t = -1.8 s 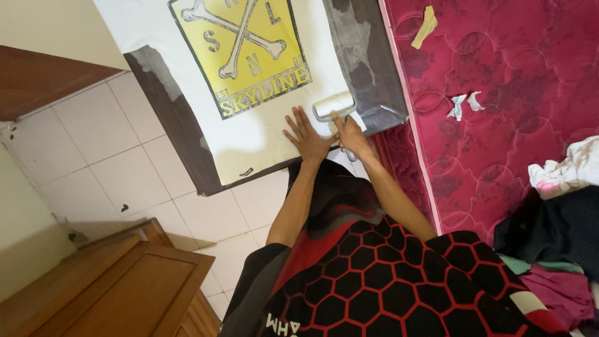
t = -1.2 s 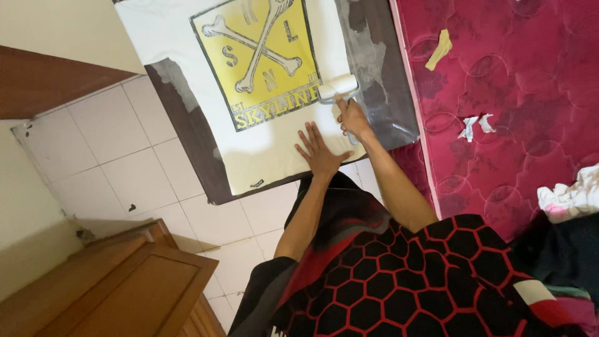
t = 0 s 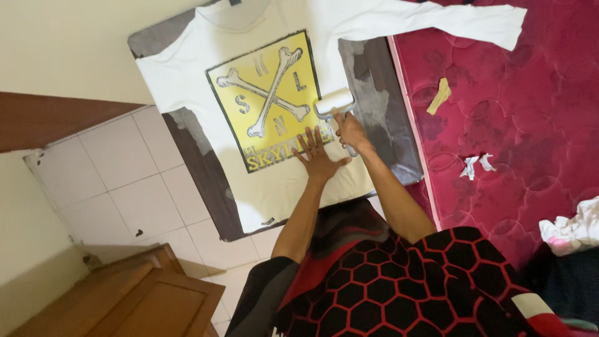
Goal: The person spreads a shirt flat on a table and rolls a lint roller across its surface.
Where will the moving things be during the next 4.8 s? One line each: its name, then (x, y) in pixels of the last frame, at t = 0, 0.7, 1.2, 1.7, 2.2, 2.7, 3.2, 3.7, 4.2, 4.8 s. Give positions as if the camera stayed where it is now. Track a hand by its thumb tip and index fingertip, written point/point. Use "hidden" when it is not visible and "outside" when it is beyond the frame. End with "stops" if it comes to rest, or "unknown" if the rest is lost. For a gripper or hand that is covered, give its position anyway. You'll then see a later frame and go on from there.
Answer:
lint roller with grey handle: (336, 109) (324, 77) (322, 67) (314, 34) (306, 2) outside outside (327, 75) (331, 71) (328, 69)
left hand: (351, 162)/(313, 130) (347, 154)/(314, 130) (330, 112)/(296, 80) (333, 113)/(298, 80) (335, 109)/(300, 78) (336, 110)/(301, 79) (335, 110)/(301, 79) (277, 20)/(273, 4) outside outside
right hand: (335, 113)/(339, 120) (322, 78)/(328, 88) (319, 68)/(324, 77) (313, 38)/(314, 51) (305, 3)/(306, 21) outside/(310, 8) outside/(332, 3) (320, 85)/(324, 85) stops

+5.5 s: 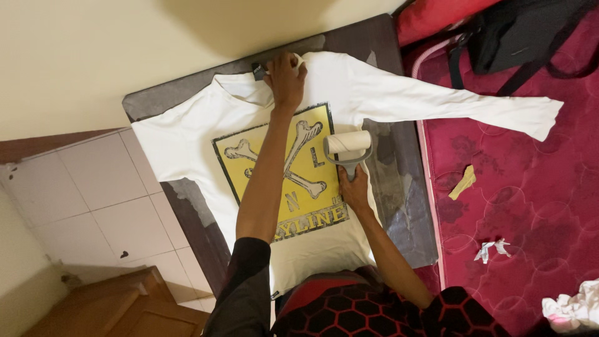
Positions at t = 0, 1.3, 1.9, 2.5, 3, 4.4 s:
lint roller with grey handle: (349, 151) (363, 132) (328, 72) (327, 92) (330, 132) (352, 197)
left hand: (305, 68)/(296, 63) (289, 56)/(288, 45) (319, 54)/(322, 47) (333, 62)/(317, 67) (336, 104)/(323, 65) (351, 126)/(356, 101)
right hand: (340, 166)/(340, 167) (351, 149)/(352, 151) (318, 80)/(318, 96) (324, 105)/(326, 118) (328, 144)/(329, 159) (353, 203)/(354, 220)

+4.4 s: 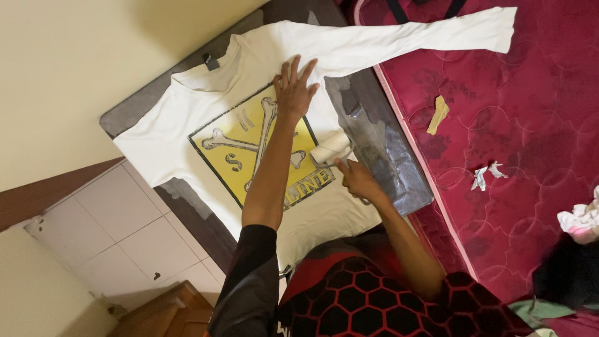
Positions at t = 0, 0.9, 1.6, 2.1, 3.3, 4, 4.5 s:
lint roller with grey handle: (334, 154) (311, 104) (322, 132) (332, 159) (358, 198) (378, 238) (395, 264)
left hand: (317, 87)/(314, 60) (313, 78)/(308, 49) (309, 73)/(298, 45) (298, 59)/(289, 41) (352, 167)/(347, 142) (354, 162)/(350, 142) (381, 220)/(387, 213)
right hand: (335, 160)/(344, 177) (313, 113)/(319, 126) (326, 143)/(331, 160) (335, 170)/(340, 185) (362, 209)/(367, 222) (383, 252)/(383, 262) (402, 274)/(405, 287)

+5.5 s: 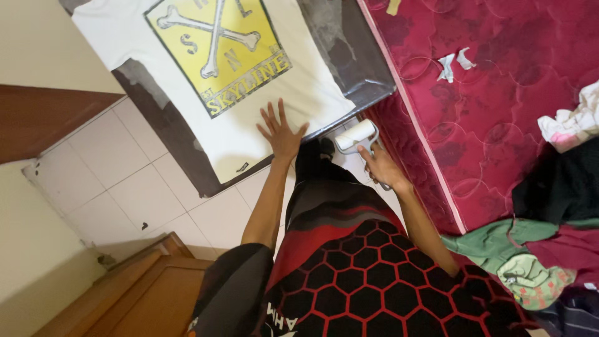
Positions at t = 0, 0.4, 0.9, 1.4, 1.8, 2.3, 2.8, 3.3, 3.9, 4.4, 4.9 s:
lint roller with grey handle: (358, 140) (323, 120) (318, 114) (310, 91) (314, 101) (312, 98) (304, 72) (293, 56) (292, 53) (274, 18) (269, 5)
left hand: (309, 124)/(279, 101) (311, 134)/(271, 114) (308, 131)/(272, 107) (311, 129)/(274, 106) (313, 117)/(269, 95) (320, 107)/(272, 95) (323, 112)/(273, 93) (326, 113)/(274, 97) (300, 80)/(251, 59) (301, 76)/(252, 57) (278, 43)/(231, 20)
right hand: (360, 147)/(365, 149) (322, 125)/(330, 134) (316, 120)/(326, 131) (306, 96)/(317, 107) (310, 105)/(320, 119) (309, 102)/(320, 116) (300, 76)/(312, 88) (288, 58)/(298, 72) (288, 54)/(298, 72) (269, 19)/(283, 40) (264, 5)/(274, 25)

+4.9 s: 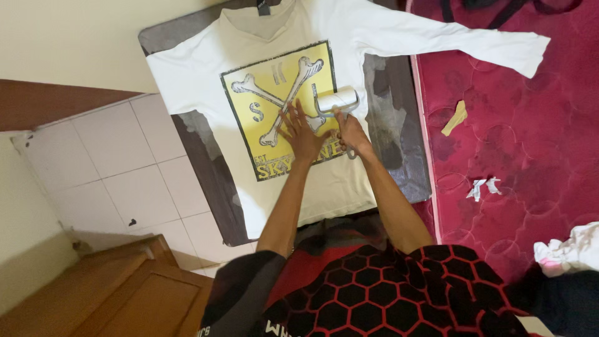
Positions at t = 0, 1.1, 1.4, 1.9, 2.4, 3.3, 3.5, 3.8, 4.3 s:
lint roller with grey handle: (338, 106) (314, 28) (311, 23) (311, 26) (307, 10) outside outside (359, 35) (374, 139)
left hand: (332, 134)/(295, 103) (334, 127)/(298, 94) (277, 44)/(273, 31) (273, 24)/(271, 23) (272, 25)/(269, 24) (273, 25)/(263, 14) (272, 23)/(264, 15) (270, 36)/(266, 17) (279, 172)/(269, 156)
right hand: (335, 110)/(336, 120) (310, 31)/(313, 52) (308, 25)/(310, 46) (308, 31)/(311, 52) (303, 12)/(308, 34) outside/(314, 11) outside/(327, 5) (351, 53)/(354, 63) (364, 156)/(369, 149)

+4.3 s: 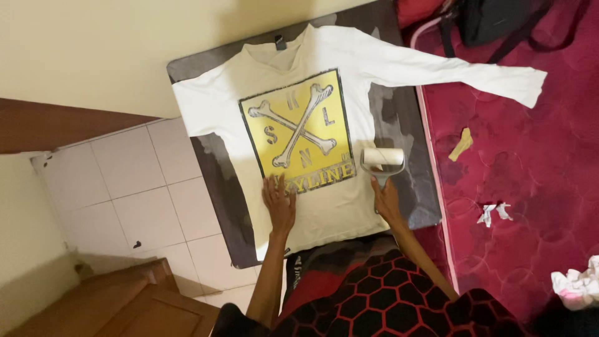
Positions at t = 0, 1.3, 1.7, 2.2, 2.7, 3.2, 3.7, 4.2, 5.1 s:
lint roller with grey handle: (383, 164) (418, 212) (404, 233) (347, 251) (346, 247) (343, 238) (338, 215) (338, 224) (333, 189)
left hand: (292, 193)/(283, 177) (260, 245)/(246, 238) (276, 245)/(261, 233) (326, 237)/(296, 214) (327, 239)/(294, 214) (331, 244)/(296, 216) (333, 242)/(296, 215) (336, 230)/(301, 202) (337, 231)/(302, 202)
right hand: (373, 179)/(378, 174) (403, 221)/(406, 224) (393, 246)/(391, 245) (347, 259)/(348, 268) (344, 254)/(346, 265) (340, 243)/(342, 255) (335, 221)/(337, 233) (336, 229)/(334, 242) (329, 196)/(336, 201)

